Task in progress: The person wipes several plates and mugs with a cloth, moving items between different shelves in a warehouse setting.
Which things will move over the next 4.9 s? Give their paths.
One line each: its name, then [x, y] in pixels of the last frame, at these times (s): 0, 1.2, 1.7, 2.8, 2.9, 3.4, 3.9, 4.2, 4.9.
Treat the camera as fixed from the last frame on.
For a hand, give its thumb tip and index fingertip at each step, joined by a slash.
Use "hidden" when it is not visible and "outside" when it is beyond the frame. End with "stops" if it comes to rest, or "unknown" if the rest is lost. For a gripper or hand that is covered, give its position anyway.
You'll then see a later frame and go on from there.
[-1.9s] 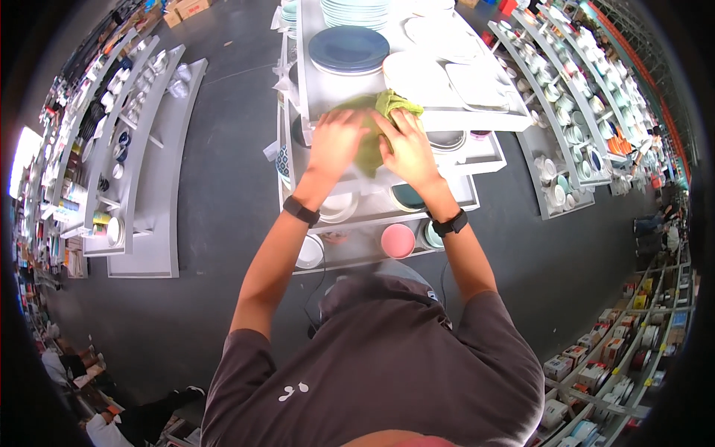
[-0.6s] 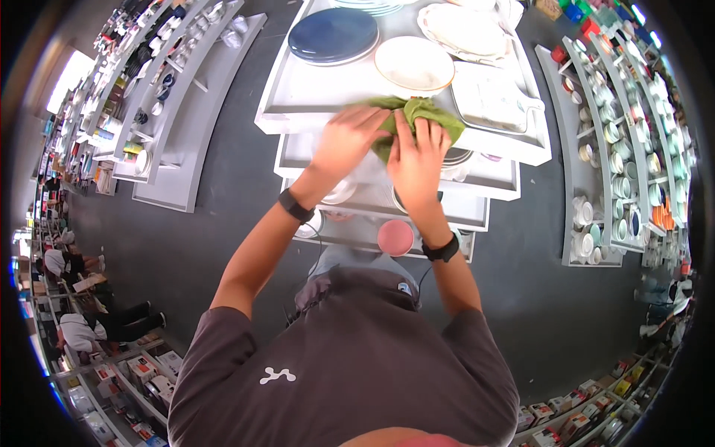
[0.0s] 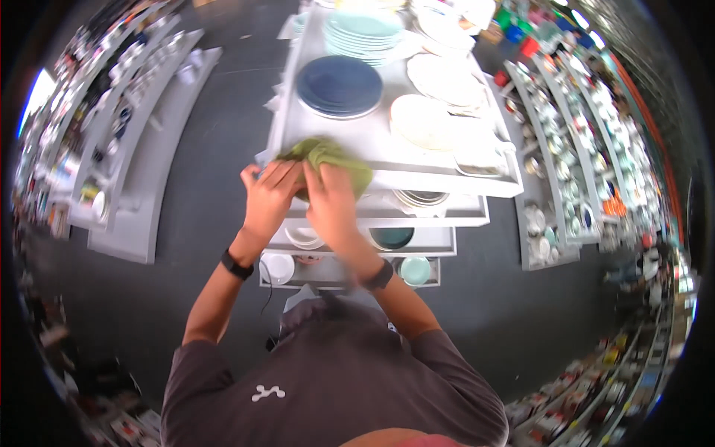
green cloth: [324, 163] [434, 177] [435, 185] [369, 165] [373, 168] [360, 217] [326, 255] [304, 252] [315, 206]
left hand: [298, 182]/[301, 166] [413, 203]/[425, 171] [409, 187]/[419, 170] [321, 170]/[324, 165] [325, 172]/[327, 168] [338, 233]/[332, 220] [308, 262]/[308, 258] [259, 235]/[260, 236] [313, 232]/[317, 213]
right hand: [316, 197]/[310, 162] [418, 202]/[434, 181] [433, 220]/[447, 194] [331, 175]/[325, 144] [337, 177]/[332, 150] [356, 230]/[372, 200] [347, 248]/[344, 239] [360, 240]/[356, 242] [333, 233]/[332, 209]

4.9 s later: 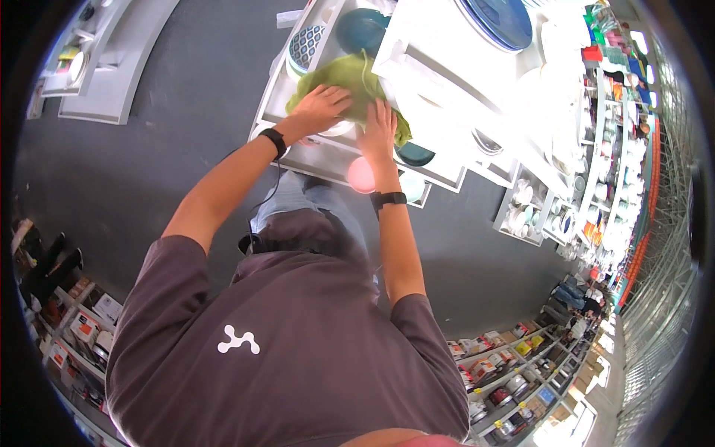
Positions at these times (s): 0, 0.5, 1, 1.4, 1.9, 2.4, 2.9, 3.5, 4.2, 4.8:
green cloth: [353, 92] [349, 85] [345, 87] [350, 97] [386, 134] [414, 135] [438, 152] [456, 155] [465, 147] [461, 143]
left hand: [340, 119]/[353, 101] [342, 114]/[357, 88] [339, 114]/[354, 80] [343, 142]/[360, 107] [360, 148]/[373, 123] [373, 149]/[392, 120] [406, 166]/[429, 139] [428, 176]/[446, 148] [447, 163]/[461, 144] [446, 158]/[461, 137]
right hand: [360, 127]/[371, 103] [350, 120]/[360, 89] [352, 124]/[358, 96] [360, 156]/[373, 121] [395, 153]/[403, 130] [419, 161]/[429, 139] [439, 174]/[451, 152] [460, 174]/[470, 157] [456, 162]/[468, 147] [452, 154]/[473, 132]

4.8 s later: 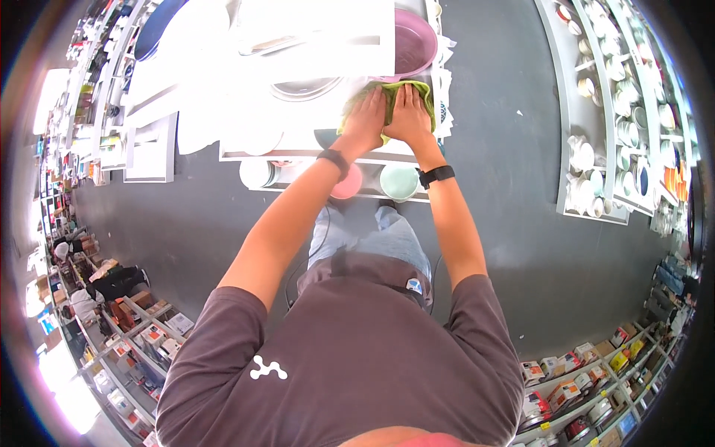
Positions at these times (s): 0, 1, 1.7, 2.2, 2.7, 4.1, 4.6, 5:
green cloth: [390, 103] [388, 103] [390, 109] [387, 112] [399, 143] [298, 214] [259, 233] [226, 253]
left hand: [374, 128]/[383, 96] [370, 134]/[380, 101] [362, 130]/[372, 101] [329, 186]/[334, 178] [359, 164]/[366, 165] [258, 215]/[255, 213] [220, 241]/[224, 242] [205, 266]/[199, 252]
right hand: [387, 121]/[405, 85] [396, 122]/[400, 97] [400, 114]/[400, 101] [400, 116]/[403, 108] [411, 134]/[414, 126] [348, 201]/[341, 188] [295, 193]/[287, 177] [251, 228]/[240, 203]

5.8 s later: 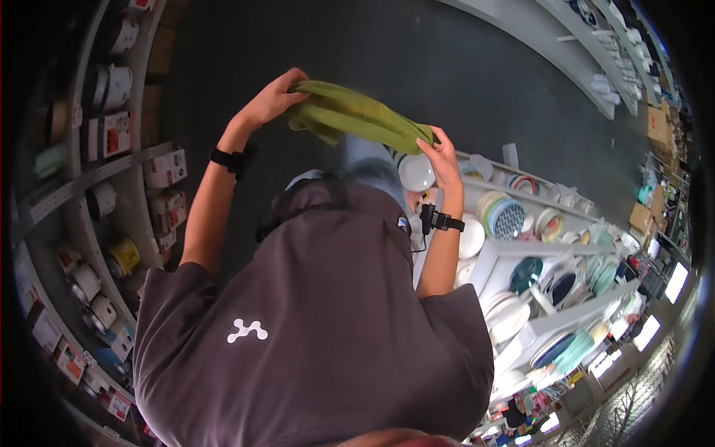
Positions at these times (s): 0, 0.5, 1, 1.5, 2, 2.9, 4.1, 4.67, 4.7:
green cloth: [357, 115] [410, 32] [465, 53] [476, 108] [511, 140] [557, 170] [531, 234] [525, 234] [524, 233]
left hand: [307, 94]/[312, 82] [364, 16]/[374, 9] [452, 3]/[460, 8] [506, 73]/[507, 77] [541, 128]/[540, 126] [571, 162]/[566, 163] [548, 215]/[548, 212] [538, 212]/[541, 219] [538, 211]/[544, 220]
right hand: [419, 142]/[421, 127] [442, 83]/[444, 65] [464, 111]/[470, 113] [449, 154]/[452, 155] [478, 157]/[474, 157] [550, 177]/[543, 177] [534, 232]/[528, 238] [525, 226]/[522, 231] [525, 227]/[521, 233]

